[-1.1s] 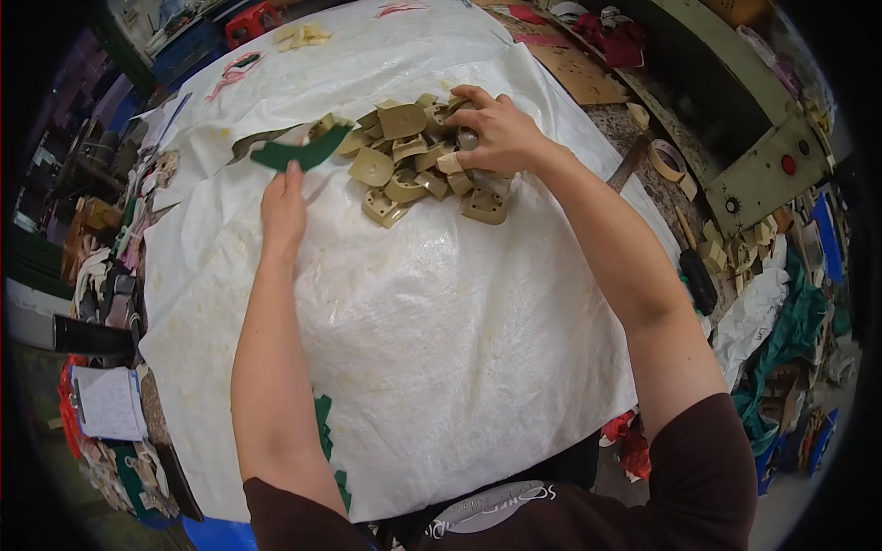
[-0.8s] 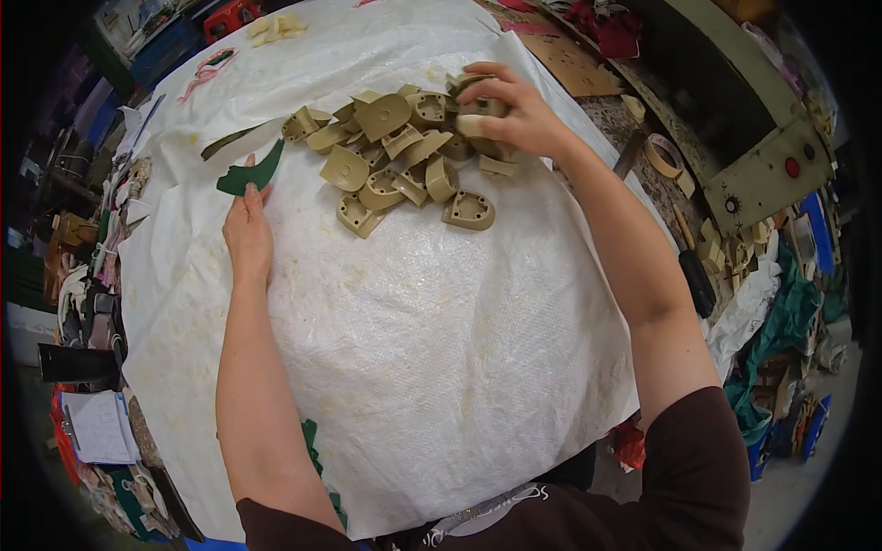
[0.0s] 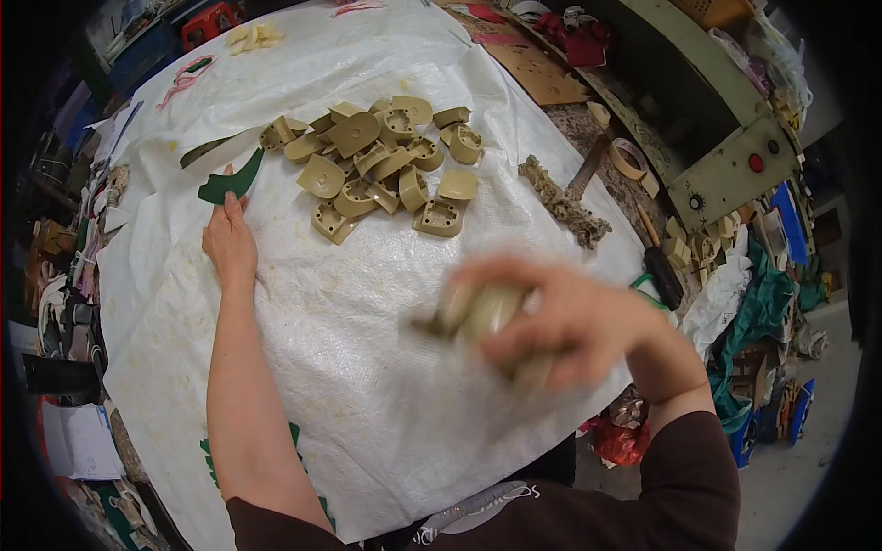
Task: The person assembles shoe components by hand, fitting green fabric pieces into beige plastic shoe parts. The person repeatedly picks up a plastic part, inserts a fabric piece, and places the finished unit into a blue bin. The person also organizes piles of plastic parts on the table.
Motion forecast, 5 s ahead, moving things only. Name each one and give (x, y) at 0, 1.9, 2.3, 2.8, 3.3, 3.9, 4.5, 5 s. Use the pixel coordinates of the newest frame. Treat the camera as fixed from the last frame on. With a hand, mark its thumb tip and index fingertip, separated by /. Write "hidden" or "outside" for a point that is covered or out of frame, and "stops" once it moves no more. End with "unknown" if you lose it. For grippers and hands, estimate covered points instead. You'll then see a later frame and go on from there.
bunch of beige plastic heels: (485, 324) (444, 455) stops
bunch of beige plastic heels: hidden (449, 363) (456, 392) stops
bunch of beige plastic heels: hidden hidden (430, 127) (430, 101) (519, 75) (505, 88) (463, 141) (454, 317)
left hand: (229, 194)/(229, 171) (238, 191)/(244, 191) (237, 190)/(242, 195) (231, 194)/(236, 198) (236, 191)/(240, 195) (237, 192)/(242, 204) (239, 196)/(247, 209) (236, 200)/(242, 211)
right hand: (535, 375)/(480, 348) (509, 398)/(425, 360) (456, 188)/(414, 113) (454, 104)/(443, 91) (523, 54)/(521, 48) (488, 79)/(485, 65) (469, 148)/(452, 128) (473, 348)/(419, 320)

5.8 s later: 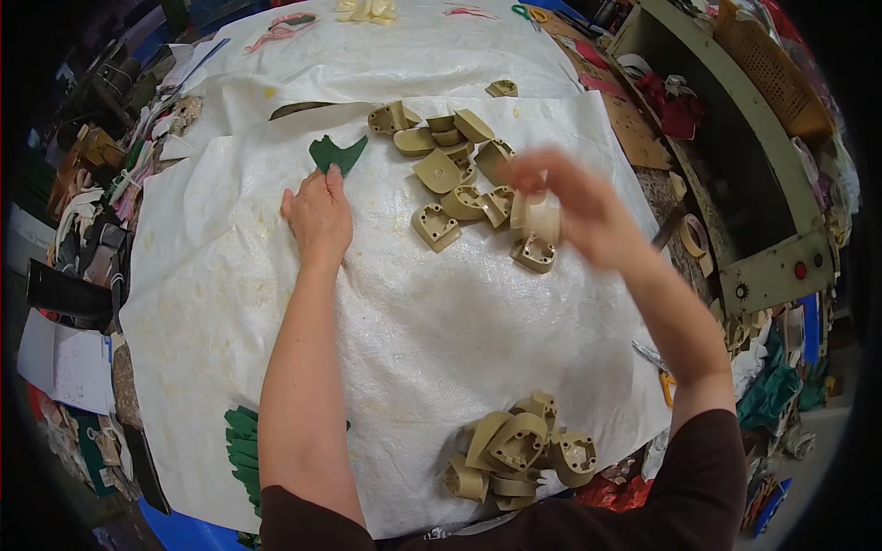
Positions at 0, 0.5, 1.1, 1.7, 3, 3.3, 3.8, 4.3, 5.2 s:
curved green fabric piece: (338, 157) (342, 158) (326, 156) (329, 150) (329, 146) (329, 146) (331, 146) (322, 151) (320, 152)
bunch of beige plastic heels: (434, 131) (434, 131) (436, 132) (426, 115) (416, 104) (437, 91) (532, 91) (532, 353) (498, 423)
right hand: (522, 230)/(505, 170) (493, 98)/(489, 84) (453, 130)/(436, 92) (439, 137)/(425, 109) (420, 123)/(424, 80) (446, 93)/(454, 61) (538, 70)/(539, 68) (548, 381)/(515, 331) (527, 518)/(441, 500)

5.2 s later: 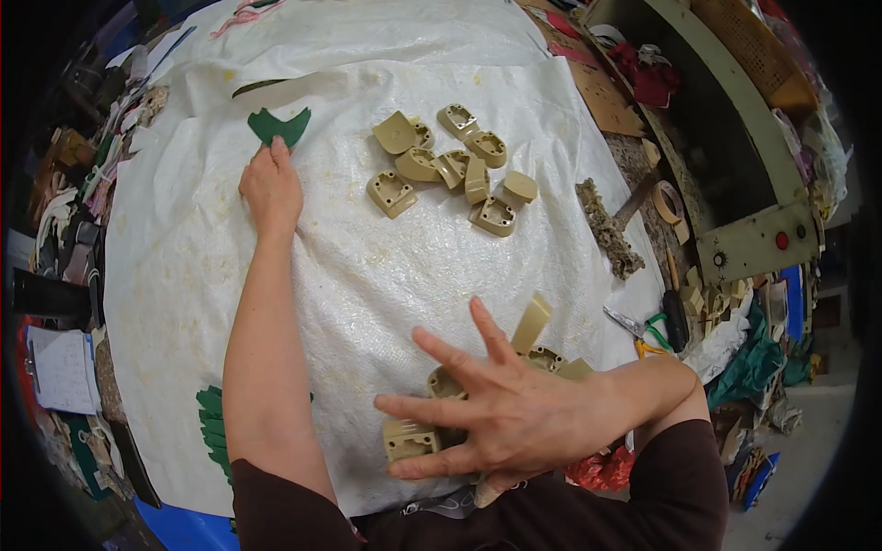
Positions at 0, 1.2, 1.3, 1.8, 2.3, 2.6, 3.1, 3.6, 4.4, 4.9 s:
bunch of beige plastic heels: (504, 204) (512, 189) (547, 165) (568, 135) (517, 138) (558, 121) (520, 114) (565, 106) (410, 382) (421, 383)
right hand: (497, 493)/(403, 474) (502, 198)/(502, 158) (561, 150)/(552, 134) (572, 132)/(566, 106) (511, 144)/(517, 103) (537, 123)/(560, 89) (500, 134)/(523, 84) (570, 106)/(580, 94) (509, 505)/(408, 481) (393, 216)/(371, 155)

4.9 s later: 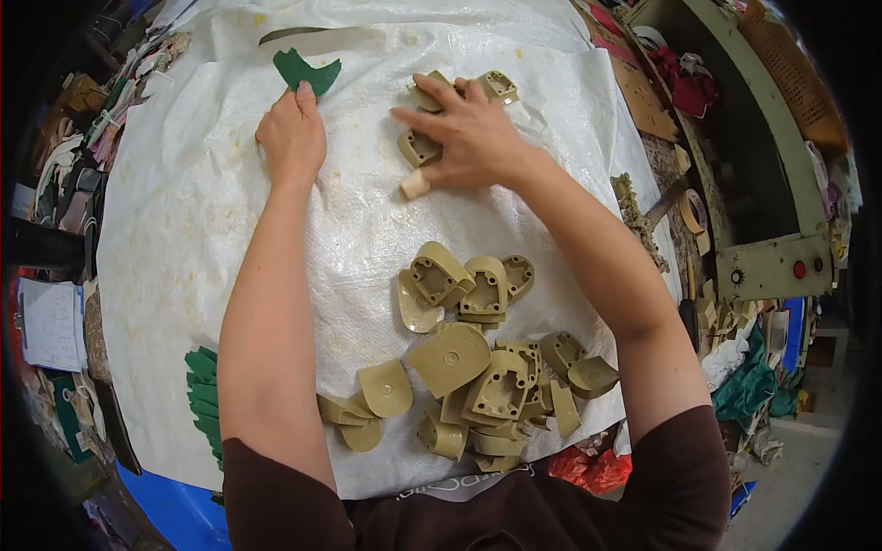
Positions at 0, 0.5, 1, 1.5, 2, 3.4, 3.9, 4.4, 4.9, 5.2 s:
curved green fabric piece: (307, 73) (315, 72) (308, 75) (313, 73) (307, 74) (309, 72) (235, 78) (153, 68) (219, 322) (213, 338)
bunch of beige plastic heels: (441, 117) (493, 80) (494, 78) (578, 93) (441, 73) (373, 362) (378, 343) hidden hidden hidden
left hand: (305, 85)/(307, 104) (311, 83)/(308, 102) (308, 87)/(306, 107) (312, 84)/(309, 105) (304, 85)/(305, 107) (309, 81)/(310, 100) (223, 91)/(248, 71) (150, 83)/(189, 81) (197, 345)/(234, 331) (203, 362)/(230, 328)
right hand: (417, 181)/(400, 116) (480, 85)/(482, 66) (489, 91)/(503, 56) (568, 65)/(588, 61) (440, 115)/(425, 52) (429, 441)/(354, 384) (391, 366)/(344, 277) (378, 456)/(332, 444) (363, 422)/(368, 411) (404, 426)/(408, 415)

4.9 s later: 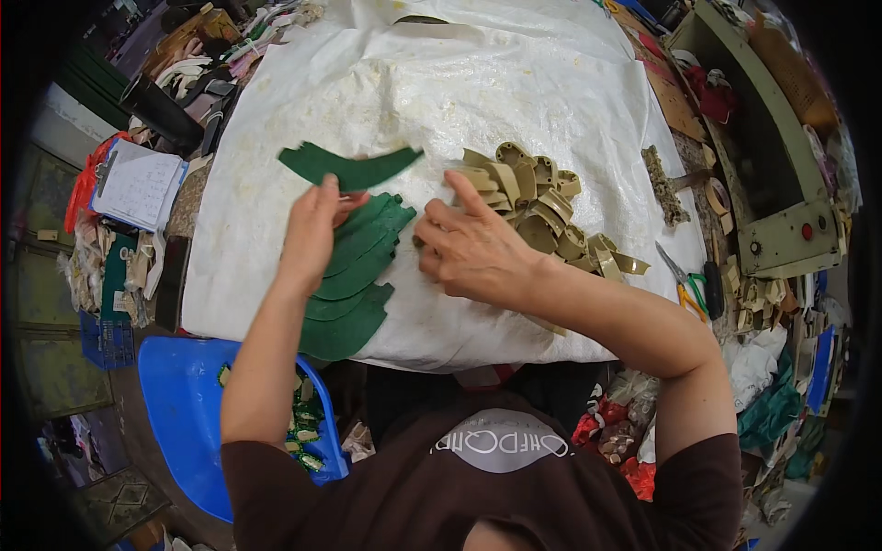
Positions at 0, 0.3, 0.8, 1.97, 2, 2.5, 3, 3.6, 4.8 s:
curved green fabric piece: (350, 171) (338, 185) (390, 182) (487, 277) (488, 283) (492, 327) (487, 337) (486, 355) (509, 351)
beige plastic heel: hidden hidden hidden (626, 312) (622, 314) (611, 301) (594, 367) (534, 386) (526, 354)
left hand: (330, 176)/(353, 189) (326, 193)/(350, 188) (361, 191)/(423, 203) (479, 284)/(503, 252) (477, 290)/(500, 257) (466, 329)/(496, 305) (465, 344)/(491, 313) (475, 367)/(506, 341) (501, 374)/(506, 349)
right hand: (443, 267)/(448, 264) (476, 278)/(480, 272) (562, 285)/(540, 247) (615, 336)/(632, 288) (607, 341)/(624, 292) (602, 303)/(619, 280) (593, 375)/(617, 354) (540, 375)/(556, 380) (529, 365)/(536, 350)

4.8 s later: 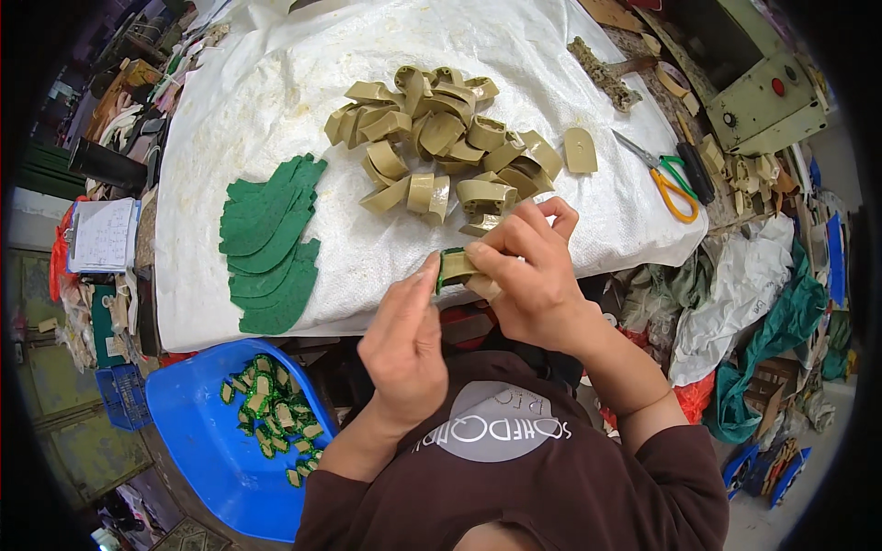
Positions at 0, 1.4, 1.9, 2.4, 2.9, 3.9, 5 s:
curved green fabric piece: (441, 270) (471, 287) (465, 302) (474, 310) (441, 300) stops
beige plastic heel: (463, 270) (462, 320) (469, 315) (474, 325) (446, 309) (468, 299) (451, 320)
left hand: (437, 299)/(436, 268) (466, 341)/(449, 338) (468, 332)/(464, 335) (463, 334)/(464, 339) (446, 314)/(424, 306) (452, 345)/(452, 311) (421, 306)/(410, 245)
right hand: (478, 286)/(471, 261) (508, 282)/(487, 254) (507, 313)/(476, 292) (490, 331)/(461, 279) (482, 309)/(455, 265) (478, 327)/(464, 253) (464, 316)/(428, 288)

